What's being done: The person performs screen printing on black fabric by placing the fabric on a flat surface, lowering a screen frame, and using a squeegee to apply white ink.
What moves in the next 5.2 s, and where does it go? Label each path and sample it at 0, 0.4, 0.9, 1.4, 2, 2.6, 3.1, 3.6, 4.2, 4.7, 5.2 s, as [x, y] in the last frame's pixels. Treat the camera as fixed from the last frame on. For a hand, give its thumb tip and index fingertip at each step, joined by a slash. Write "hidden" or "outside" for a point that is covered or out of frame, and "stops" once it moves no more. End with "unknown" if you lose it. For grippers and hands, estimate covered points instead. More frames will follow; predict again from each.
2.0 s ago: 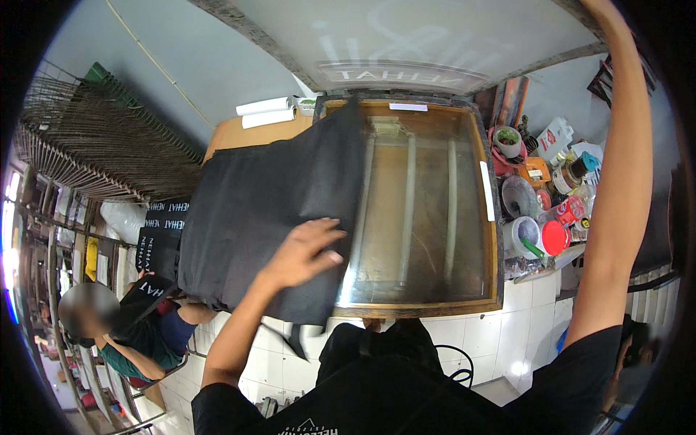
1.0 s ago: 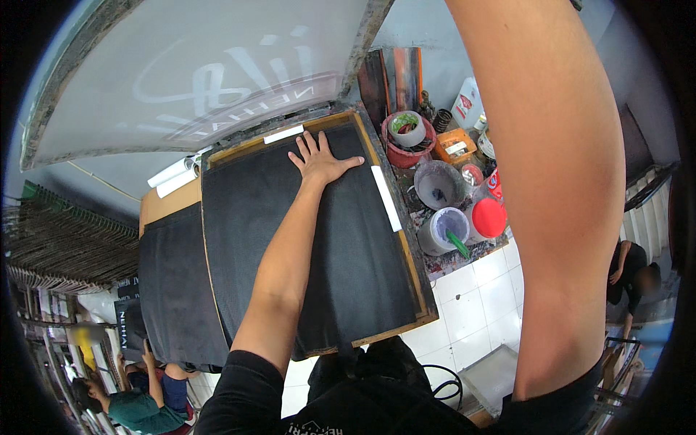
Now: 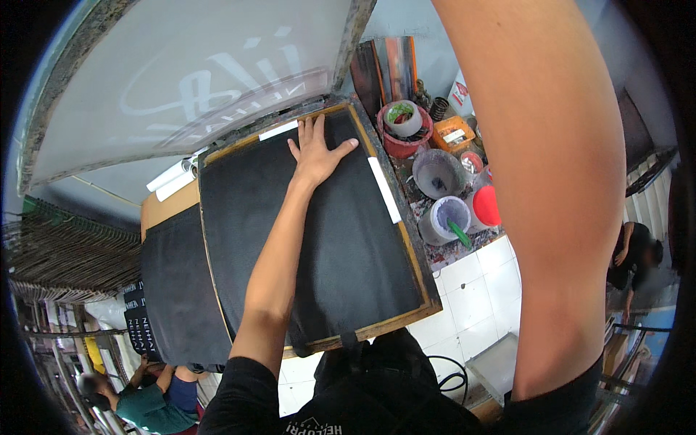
screen printing frame: [196, 82] [197, 151] [303, 227] [308, 227] [297, 227] [297, 227] [297, 227] [297, 227] [305, 224] [290, 213] [221, 91]
wooden squeegee: hidden hidden [251, 131] [269, 155] [269, 153] [269, 139] [275, 182] [285, 193] [262, 124] [203, 142] hidden
black fabric bag: [310, 234] [292, 255] stops
left hand: [354, 143]/[316, 115] [134, 312]/[157, 256] [272, 358]/[286, 356] [274, 351]/[295, 356] [245, 318]/[259, 334] [221, 166]/[214, 157] [226, 208]/[220, 200] [210, 271]/[197, 257] [250, 363]/[268, 357] [222, 370]/[227, 351] [201, 235]/[191, 213]
right hand: outside [221, 67]/[282, 47] [281, 125]/[287, 99] [282, 158]/[283, 143] [282, 155]/[279, 144] [287, 142]/[302, 123] [298, 181]/[313, 161] [314, 186]/[308, 174] [281, 125]/[281, 102] [253, 122]/[252, 82] outside

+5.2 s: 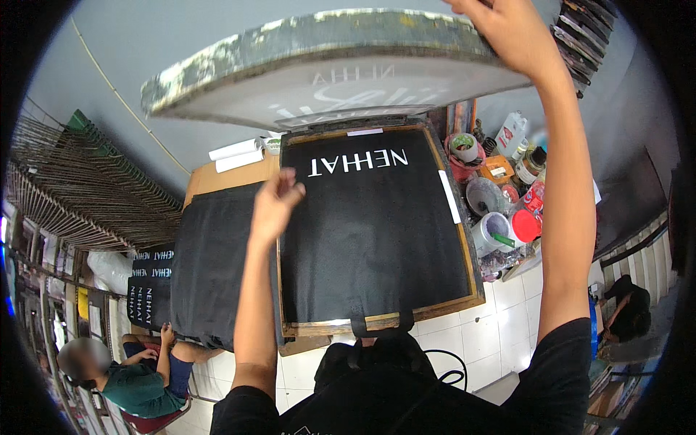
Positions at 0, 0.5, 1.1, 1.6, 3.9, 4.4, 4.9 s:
screen printing frame: [348, 82] [351, 60] [360, 63] hidden hidden hidden hidden
black fabric bag: [370, 228] [273, 255] [214, 271] [214, 271] hidden hidden hidden
black fabric bag: [220, 263] [220, 263] [220, 263] [220, 263] [373, 232] [380, 222] [379, 224]
left hand: [297, 193]/[288, 174] [196, 274]/[192, 269] [282, 269]/[270, 260] [281, 275]/[267, 269] [428, 166]/[389, 138] [441, 200]/[433, 176] [449, 219]/[433, 172]
right hand: outside/[465, 16] outside outside unknown

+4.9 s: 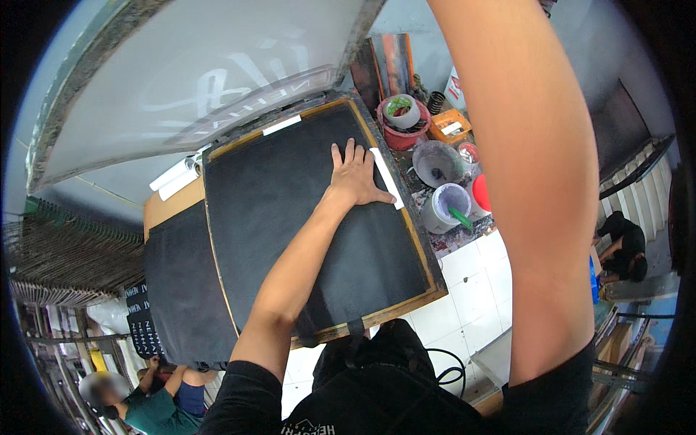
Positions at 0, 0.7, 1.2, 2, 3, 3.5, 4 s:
screen printing frame: hidden [305, 217] [308, 218] [290, 216] [290, 216] [290, 216] [298, 217]
wooden squeegee: hidden [248, 120] [268, 137] [268, 127] [277, 172] [281, 184] [263, 125]
left hand: [394, 202]/[368, 149] [284, 346]/[297, 346] [291, 342]/[309, 345] [226, 246]/[230, 243] [238, 198]/[230, 189] [235, 282]/[228, 271] [259, 351]/[284, 345]

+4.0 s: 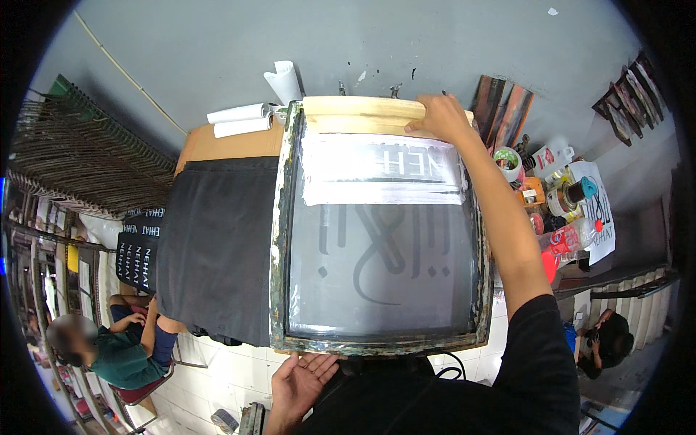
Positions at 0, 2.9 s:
black fabric bag: [220, 246] [367, 272]
left hand: [295, 353]/[321, 351] [438, 286]/[432, 277]

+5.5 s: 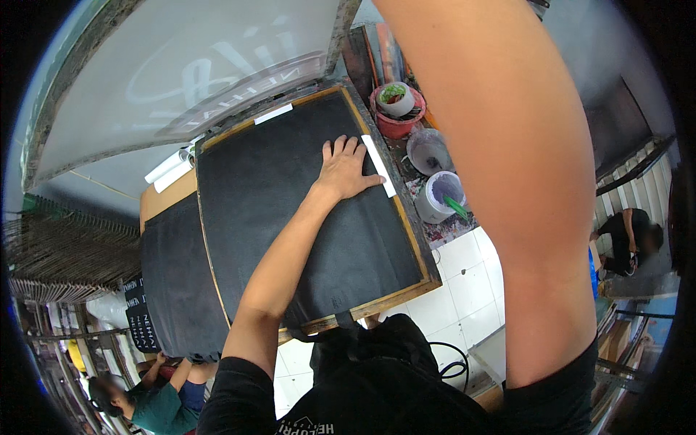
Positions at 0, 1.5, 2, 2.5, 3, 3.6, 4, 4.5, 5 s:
screen printing frame: [196, 71] [295, 209] [295, 206] [284, 208] stops
wooden squeegee: hidden [255, 113] [267, 141] [274, 164] [266, 115] [266, 143] [272, 180] [264, 125] [257, 110]
left hand: [382, 181]/[363, 145] [288, 332]/[301, 332] [283, 332]/[308, 338] [229, 306]/[250, 307] [196, 173]/[191, 162] [220, 173]/[214, 164] [224, 213]/[214, 196] [255, 344]/[273, 352] [249, 352]/[262, 340]
right hand: outside [283, 108]/[283, 80] [285, 144]/[284, 129] [296, 161]/[289, 153] [278, 117]/[285, 98] [288, 147]/[303, 126] [305, 173]/[307, 159] [282, 129]/[291, 111] [276, 101]/[278, 74]

